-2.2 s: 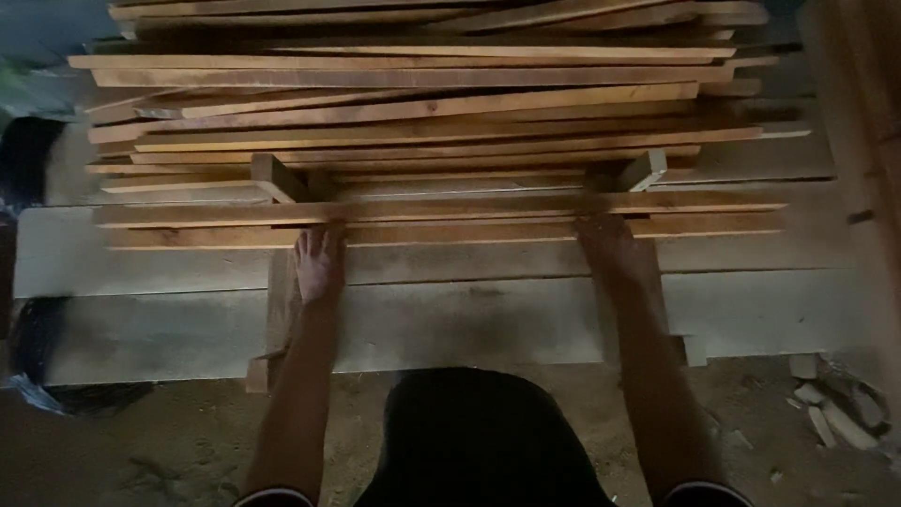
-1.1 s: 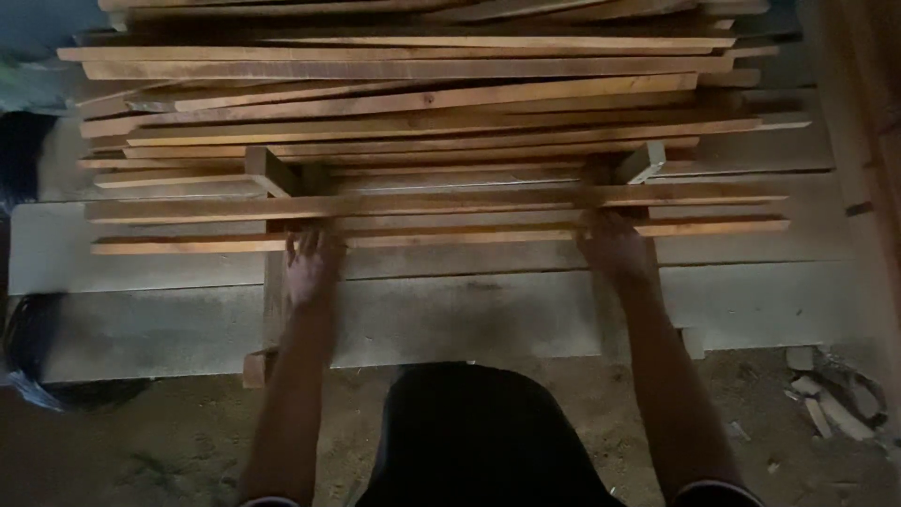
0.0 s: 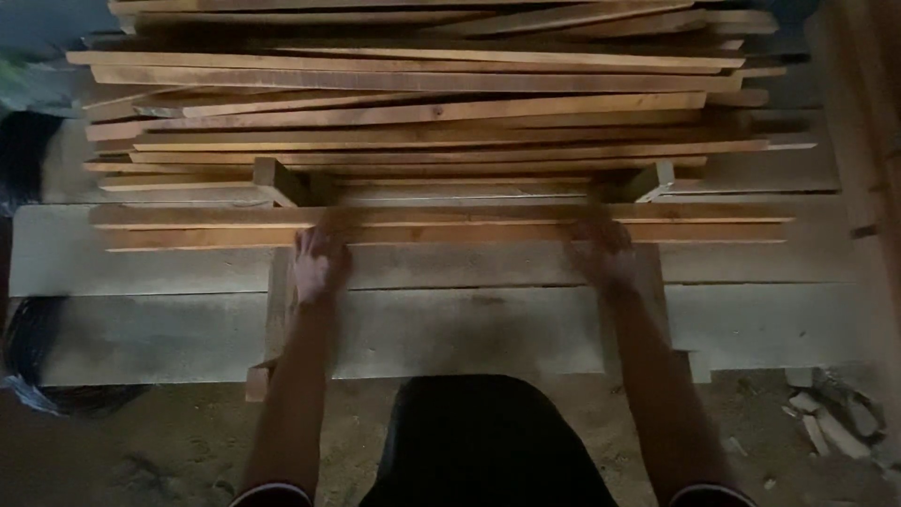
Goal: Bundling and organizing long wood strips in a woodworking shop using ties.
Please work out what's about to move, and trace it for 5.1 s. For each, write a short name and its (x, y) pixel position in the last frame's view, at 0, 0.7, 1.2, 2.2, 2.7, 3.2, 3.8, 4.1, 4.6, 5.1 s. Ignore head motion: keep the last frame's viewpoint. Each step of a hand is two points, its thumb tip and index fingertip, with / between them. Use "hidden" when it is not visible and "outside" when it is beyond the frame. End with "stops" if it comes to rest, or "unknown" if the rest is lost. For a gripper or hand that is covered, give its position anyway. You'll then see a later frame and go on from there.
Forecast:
long brown wood strip: (443, 215) (464, 230) (460, 228) (457, 218) (456, 219) (450, 213) stops
left hand: (346, 246)/(343, 236) (378, 226)/(374, 225) (390, 219)/(380, 233) (370, 201)/(367, 215) (378, 205)/(372, 215) (380, 194)/(371, 208) (373, 189)/(371, 195) (372, 159)/(359, 136) (377, 157)/(367, 137) (380, 138)/(352, 103)
right hand: (562, 243)/(582, 223) (573, 213)/(587, 225) (570, 206)/(585, 228) (558, 202)/(567, 215) (561, 200)/(564, 211) (564, 196)/(566, 210) (560, 188)/(559, 202) (542, 137)/(548, 125) (538, 139)/(555, 122) (559, 138)/(578, 105)

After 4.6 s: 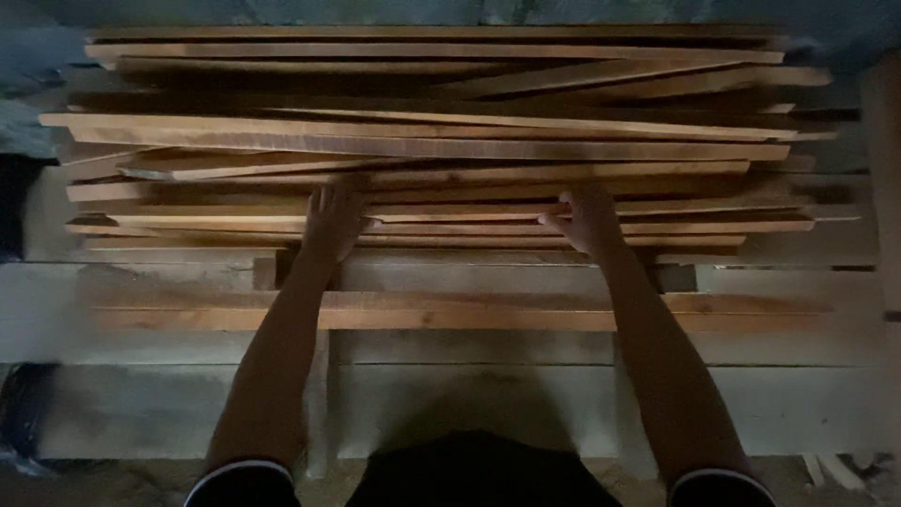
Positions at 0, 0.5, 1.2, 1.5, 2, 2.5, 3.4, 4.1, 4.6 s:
long yellowish wood strip with a dark patch: (458, 210) (450, 210) (440, 240) (446, 269) (447, 330) (451, 332) (452, 306) stops
left hand: (369, 222)/(359, 202) (372, 224)/(343, 190) (346, 238)/(340, 202) (356, 280)/(330, 261) (364, 334)/(358, 321) (362, 336)/(356, 334) (373, 312)/(372, 282) (359, 314)/(352, 292) (363, 310)/(353, 295)
right hand: (542, 218)/(560, 197) (565, 219)/(587, 191) (565, 259)/(587, 223) (576, 280)/(594, 253) (557, 334)/(567, 314) (561, 331)/(560, 325) (577, 313)/(581, 275) (578, 313)/(590, 296) (572, 316)/(589, 293)

